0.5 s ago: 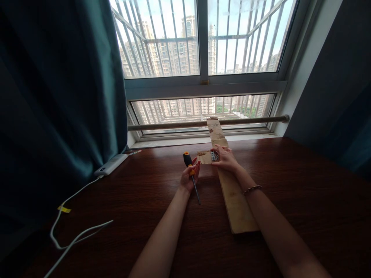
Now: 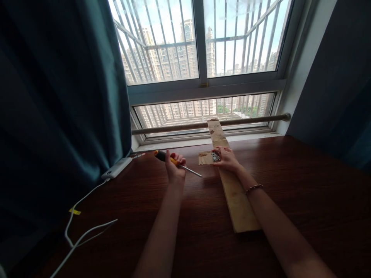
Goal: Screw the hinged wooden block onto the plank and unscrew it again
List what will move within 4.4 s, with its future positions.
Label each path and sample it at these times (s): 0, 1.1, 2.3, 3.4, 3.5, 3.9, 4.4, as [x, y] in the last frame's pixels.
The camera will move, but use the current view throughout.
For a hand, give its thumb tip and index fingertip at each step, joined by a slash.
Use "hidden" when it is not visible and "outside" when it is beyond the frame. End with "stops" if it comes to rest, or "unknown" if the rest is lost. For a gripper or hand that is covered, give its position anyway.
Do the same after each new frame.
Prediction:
black and orange screwdriver: [175, 162] [193, 142] [199, 141] [201, 142] [202, 142] [201, 141] [199, 141]
left hand: [172, 152]/[175, 157] [192, 133]/[197, 142] [203, 136]/[204, 143] unknown

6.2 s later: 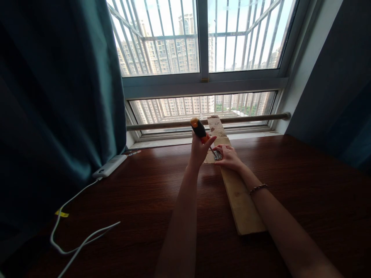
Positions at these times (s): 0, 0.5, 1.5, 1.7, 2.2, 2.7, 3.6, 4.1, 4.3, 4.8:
black and orange screwdriver: [203, 136] [204, 136] [202, 136] [201, 136] [201, 137] [210, 134] [211, 134] [209, 133] stops
left hand: [213, 136]/[205, 133] [212, 137]/[206, 133] [208, 135]/[203, 133] [206, 135]/[202, 133] [209, 134]/[206, 135] [214, 137]/[212, 131] [216, 138]/[213, 136] [212, 138]/[210, 135] [216, 139]/[208, 137] [216, 137]/[211, 137]

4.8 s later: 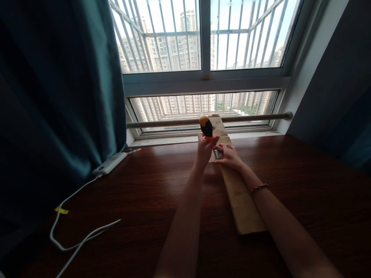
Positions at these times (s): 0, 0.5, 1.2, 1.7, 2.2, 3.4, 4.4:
black and orange screwdriver: [209, 134] [213, 131] [223, 134] [221, 131] [220, 137] [207, 136] [207, 135]
small wooden block with metal hinge: [213, 157] [213, 156] [218, 156] [219, 156] [203, 157] [212, 157] [212, 157]
left hand: [218, 136]/[213, 136] [217, 138]/[217, 135] [225, 141]/[220, 139] [221, 141]/[223, 131] [231, 143]/[220, 140] [219, 139]/[213, 140] [219, 138]/[214, 140]

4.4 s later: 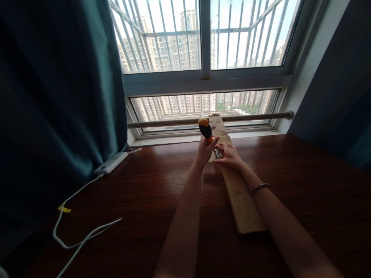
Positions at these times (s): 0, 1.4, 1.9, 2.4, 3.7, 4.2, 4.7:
black and orange screwdriver: [208, 134] [206, 132] [187, 141] [187, 145] [197, 139] [201, 138] [203, 137]
left hand: [219, 138]/[214, 139] [215, 133]/[210, 126] [186, 135]/[184, 135] [184, 141]/[183, 139] [202, 129]/[197, 137] [210, 130]/[204, 135] [213, 129]/[206, 134]

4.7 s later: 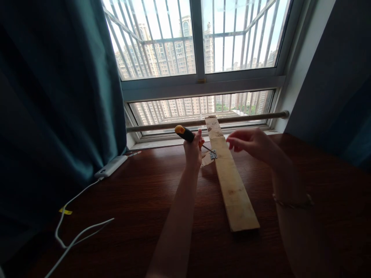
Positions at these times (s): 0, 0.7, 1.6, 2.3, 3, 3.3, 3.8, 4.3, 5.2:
black and orange screwdriver: [194, 139] [195, 139] [201, 138] [203, 138] [196, 138] [196, 139] [196, 138] [197, 138] [200, 137]
left hand: [203, 131]/[197, 136] [204, 132]/[201, 137] [211, 139]/[199, 136] [215, 137]/[206, 138] [206, 138]/[197, 135] [205, 141]/[197, 132] [204, 138]/[195, 131] [205, 138]/[197, 131] [208, 139]/[199, 132]
right hand: [230, 138]/[231, 143] [233, 169]/[229, 173] stops

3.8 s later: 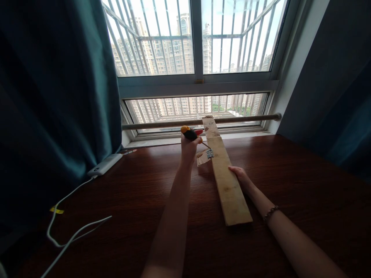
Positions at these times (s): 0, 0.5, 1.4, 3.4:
black and orange screwdriver: [194, 137] [195, 137] [198, 137] [203, 133]
left hand: [202, 138]/[193, 131] [203, 138]/[195, 130] [206, 138]/[197, 132] [208, 137]/[202, 129]

